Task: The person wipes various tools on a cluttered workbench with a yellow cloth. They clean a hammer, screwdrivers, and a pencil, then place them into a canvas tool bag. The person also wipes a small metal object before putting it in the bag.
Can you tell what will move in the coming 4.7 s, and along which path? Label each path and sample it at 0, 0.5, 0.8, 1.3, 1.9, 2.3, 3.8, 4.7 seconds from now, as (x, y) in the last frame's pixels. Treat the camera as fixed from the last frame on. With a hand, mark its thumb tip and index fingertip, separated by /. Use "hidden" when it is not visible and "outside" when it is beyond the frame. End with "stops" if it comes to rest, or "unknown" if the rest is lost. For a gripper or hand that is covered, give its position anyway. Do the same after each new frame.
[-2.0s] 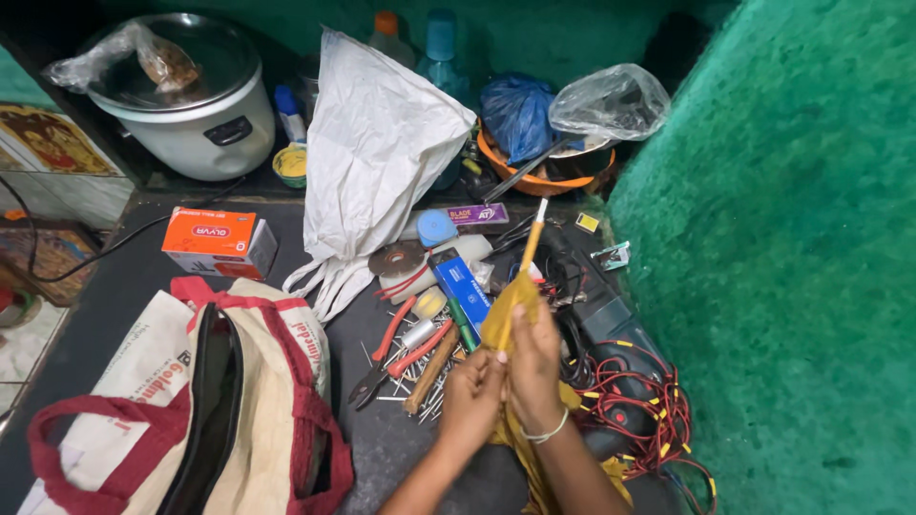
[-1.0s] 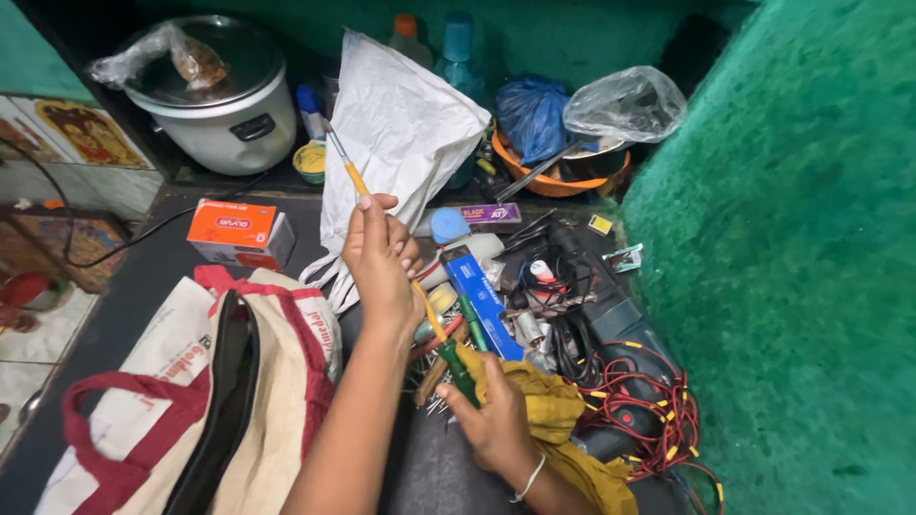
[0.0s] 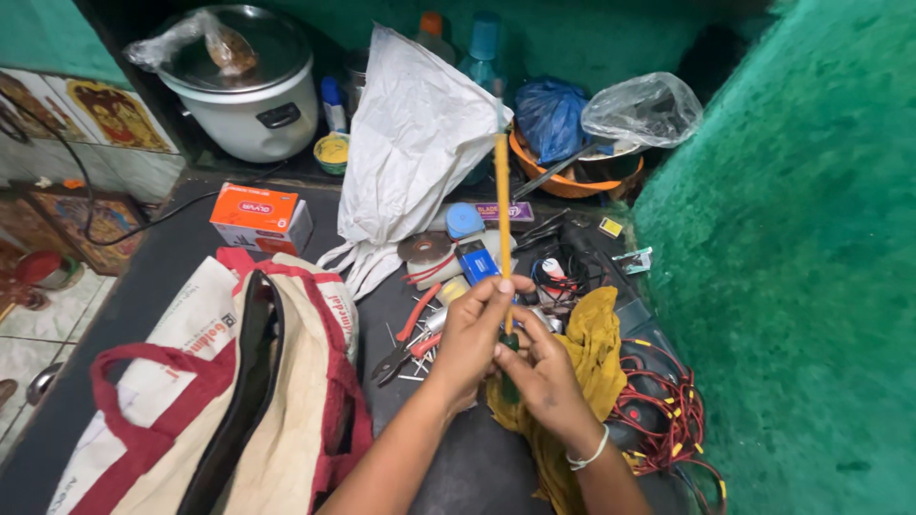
long yellow screwdriver with green handle: (505, 260) (500, 286) (432, 374) outside hidden hidden hidden hidden
yellow cloth: (584, 369) (584, 369) (584, 369) (584, 369) (584, 369) (584, 369) (559, 403) (556, 388)
cream canvas tool bag with red handles: (236, 389) (243, 424) (233, 432) (222, 432) (222, 434) (231, 432) (227, 401) (227, 401)
small green tester screwdriver: (483, 314) (483, 314) (483, 314) (483, 314) (483, 314) (483, 314) (483, 321) (521, 341)
left hand: (506, 287)/(528, 293) (310, 275)/(285, 262) (249, 336)/(234, 315) (168, 295)/(187, 282) (164, 335)/(203, 289) (261, 338)/(275, 292) (465, 295)/(471, 302) (517, 346)/(524, 358)
right hand: (492, 353)/(492, 311) (516, 337)/(490, 329) (426, 431)/(419, 424) outside (205, 497)/(218, 483) (458, 365)/(458, 340) (584, 408)/(598, 396) (528, 360)/(532, 320)

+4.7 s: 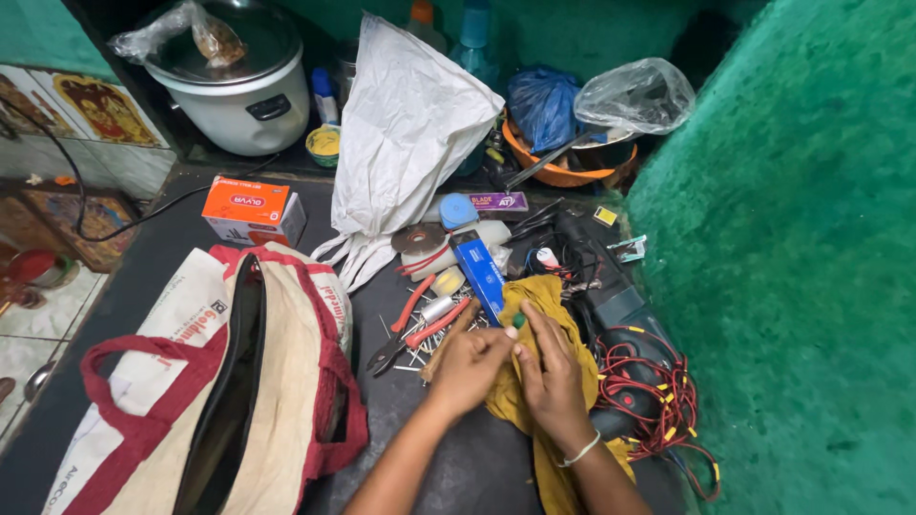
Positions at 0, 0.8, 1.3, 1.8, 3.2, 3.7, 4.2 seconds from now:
yellow cloth: (551, 375) (557, 380) (551, 380) (552, 385) (498, 397) stops
small green tester screwdriver: (515, 328) (518, 333) (506, 327) (487, 326) (487, 352) (483, 333) (489, 344)
left hand: (512, 333)/(519, 346) (514, 331)/(516, 315) (513, 328)/(503, 323) (485, 311)/(492, 315) (490, 361)/(485, 338) (482, 332)/(475, 305) (494, 350)/(490, 330)
right hand: (522, 346)/(525, 307) (526, 341)/(510, 326) (518, 344)/(506, 326) (499, 343)/(503, 322) (508, 341)/(498, 319) (512, 340)/(513, 320) (512, 323)/(503, 318)

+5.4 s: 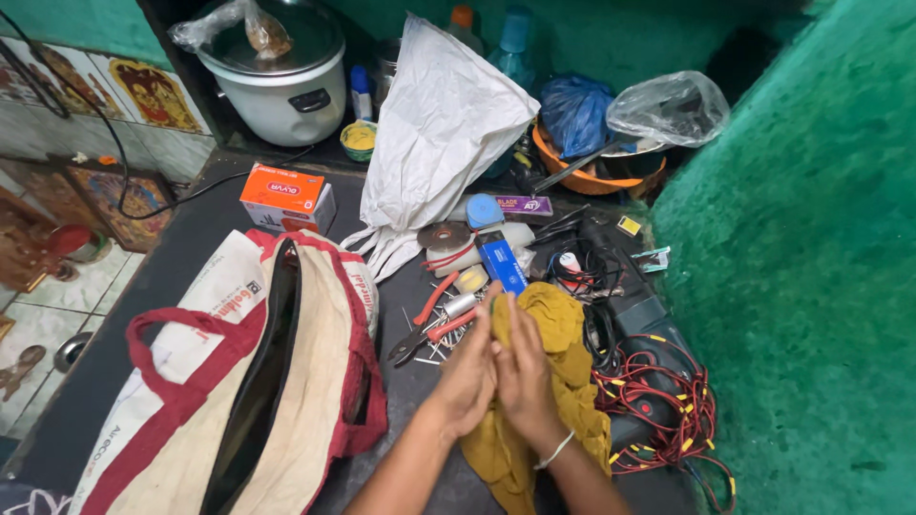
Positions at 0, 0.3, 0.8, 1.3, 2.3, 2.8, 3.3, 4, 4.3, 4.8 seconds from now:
yellow cloth: (551, 389) (529, 400) (552, 389) (536, 397) (514, 394) (540, 379) (545, 379) (545, 379) (543, 385) (524, 394)
small green tester screwdriver: (540, 324) (546, 319) (530, 322) (514, 324) (440, 305) (455, 319) (458, 299) (446, 308) (463, 319) (501, 329)
left hand: (479, 311)/(500, 289) (519, 332)/(522, 303) (497, 303)/(517, 313) (521, 323)/(534, 323) (441, 270)/(452, 271) (435, 287)/(458, 265) (444, 291)/(468, 266) (434, 291)/(455, 270) (441, 287)/(449, 274) (492, 320)/(499, 309)
right hand: (499, 341)/(509, 297) (552, 315)/(533, 332) (509, 330)/(488, 313) (526, 332)/(503, 319) (568, 320)/(547, 327) (446, 429)/(454, 352) (456, 404)/(462, 332) (454, 392)/(456, 337) (501, 357)/(498, 341) (546, 317)/(546, 294)

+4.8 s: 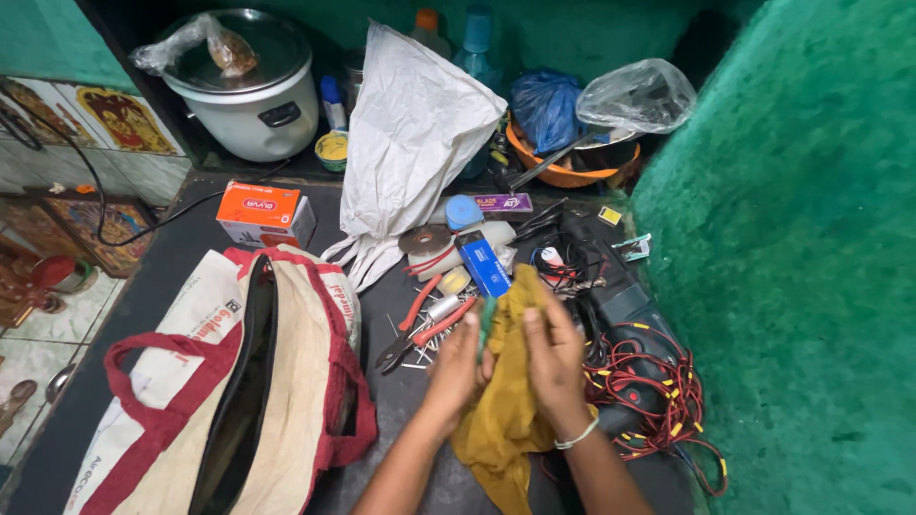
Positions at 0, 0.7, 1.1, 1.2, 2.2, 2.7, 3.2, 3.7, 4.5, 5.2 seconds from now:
yellow cloth: (510, 389) (520, 395) (545, 385) (550, 385) (520, 395) (520, 387) (531, 367) (538, 367) (544, 374) (535, 372)
small green tester screwdriver: (485, 326) (497, 331) (499, 307) (503, 300) (498, 339) (487, 320) (452, 296) (454, 285) (460, 286) (449, 284)
left hand: (475, 318)/(482, 307) (501, 341)/(494, 318) (467, 312)/(493, 303) (468, 312)/(495, 306) (496, 342)/(503, 326) (468, 324)/(479, 328) (443, 294)/(469, 276) (445, 296)/(471, 273) (456, 311)/(483, 291) (441, 298)/(464, 276)
right hand: (527, 311)/(526, 289) (543, 308)/(549, 307) (482, 377)/(481, 328) (487, 363)/(488, 315) (525, 331)/(517, 308) (573, 306)/(567, 292) (470, 401)/(469, 355) (467, 402)/(466, 346) (471, 358)/(474, 310) (451, 373)/(463, 322)

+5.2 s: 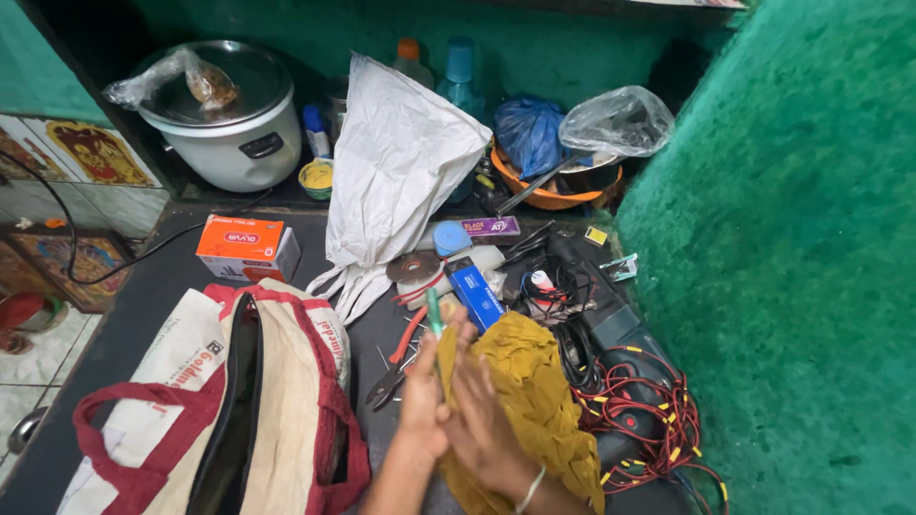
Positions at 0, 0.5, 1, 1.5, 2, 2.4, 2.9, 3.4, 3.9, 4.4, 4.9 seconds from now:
yellow cloth: (527, 403) (525, 397) (499, 404) (524, 394) (501, 414) (497, 409) (520, 401) (524, 397) (529, 399) (506, 424) (499, 424)
small green tester screwdriver: (435, 318) (438, 341) (433, 332) (467, 321) (488, 331) (430, 319) (438, 332) (447, 311) (470, 291) (497, 316) (476, 321)
left hand: (428, 332)/(451, 308) (439, 333)/(442, 316) (444, 334)/(444, 315) (419, 339)/(468, 327) (469, 349)/(480, 333) (434, 321)/(454, 316) (430, 320)/(447, 303) (439, 321)/(451, 296) (446, 326)/(462, 306) (494, 333)/(489, 309) (463, 303)/(474, 299)
right hand: (442, 409)/(451, 356) (454, 415)/(453, 379) (517, 360)/(514, 346) (454, 415)/(460, 365) (518, 359)/(508, 363) (544, 339)/(520, 340) (430, 429)/(447, 365) (440, 412)/(453, 348) (462, 362)/(464, 314) (497, 336)/(495, 316) (515, 323)/(503, 347)

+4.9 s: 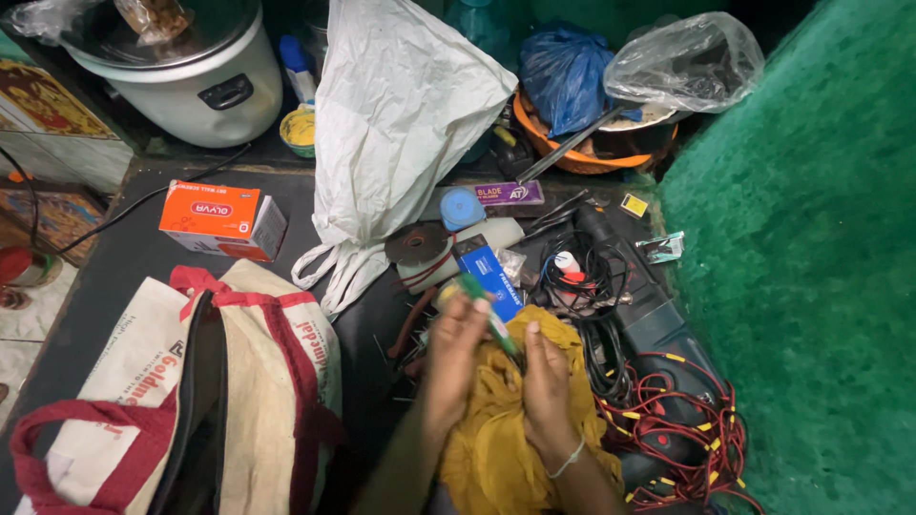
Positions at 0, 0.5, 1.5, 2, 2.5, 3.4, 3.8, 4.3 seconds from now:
yellow cloth: (512, 422) (544, 401) (549, 407) (544, 409) (548, 416) stops
cream canvas tool bag with red handles: (189, 398) (189, 398) (189, 398) (189, 398) (189, 398) (189, 398) (199, 469) (207, 475)
small green tester screwdriver: (492, 320) (469, 304) (491, 322) (447, 328) (456, 339) (433, 478) outside hidden
left hand: (478, 302)/(490, 294) (457, 297)/(475, 298) (487, 334)/(502, 316) (445, 314)/(458, 294) (449, 327)/(464, 301) (405, 482)/(400, 431) outside outside
right hand: (539, 323)/(522, 349) (468, 423)/(476, 350) (501, 357)/(513, 293) (443, 444)/(459, 360) (449, 460)/(464, 365) outside/(436, 465) outside outside

